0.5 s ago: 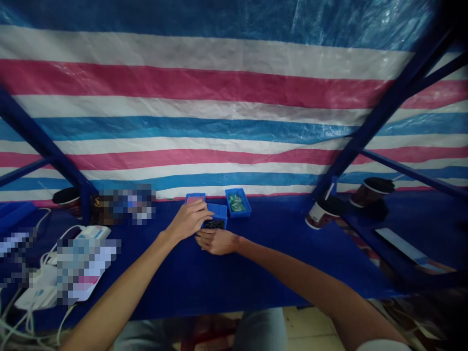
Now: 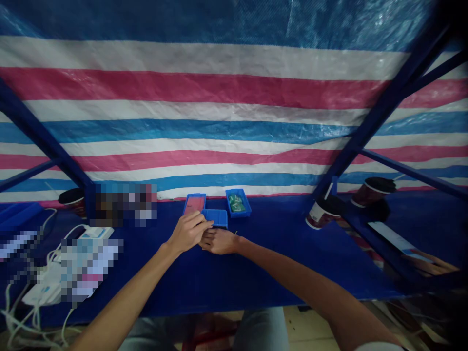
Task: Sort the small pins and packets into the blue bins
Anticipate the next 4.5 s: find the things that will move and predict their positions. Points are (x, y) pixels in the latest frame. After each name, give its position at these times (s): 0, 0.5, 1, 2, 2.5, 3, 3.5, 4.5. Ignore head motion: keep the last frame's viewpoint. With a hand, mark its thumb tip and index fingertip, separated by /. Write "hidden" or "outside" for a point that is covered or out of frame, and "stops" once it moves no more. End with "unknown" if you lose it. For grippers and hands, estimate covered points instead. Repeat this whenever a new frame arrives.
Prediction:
blue bin for pins: (215, 219) (215, 220) (214, 200) (217, 205) stops
pile of small metal pins: (213, 225) (215, 228) (217, 231) (217, 231) (217, 231) (217, 231) (217, 231) (212, 234)
left hand: (205, 225)/(215, 223) (203, 228)/(213, 225) (206, 202)/(208, 199) (217, 189)/(217, 190) (191, 202)/(191, 196) (194, 199)/(194, 195) (194, 227)/(196, 223) (199, 239)/(201, 238)
right hand: (202, 249)/(199, 243) (202, 250)/(199, 244) (202, 251)/(197, 244) (244, 217)/(240, 211) (245, 204)/(245, 197) (244, 204)/(246, 197) (244, 222)/(241, 221) (237, 247)/(233, 234)

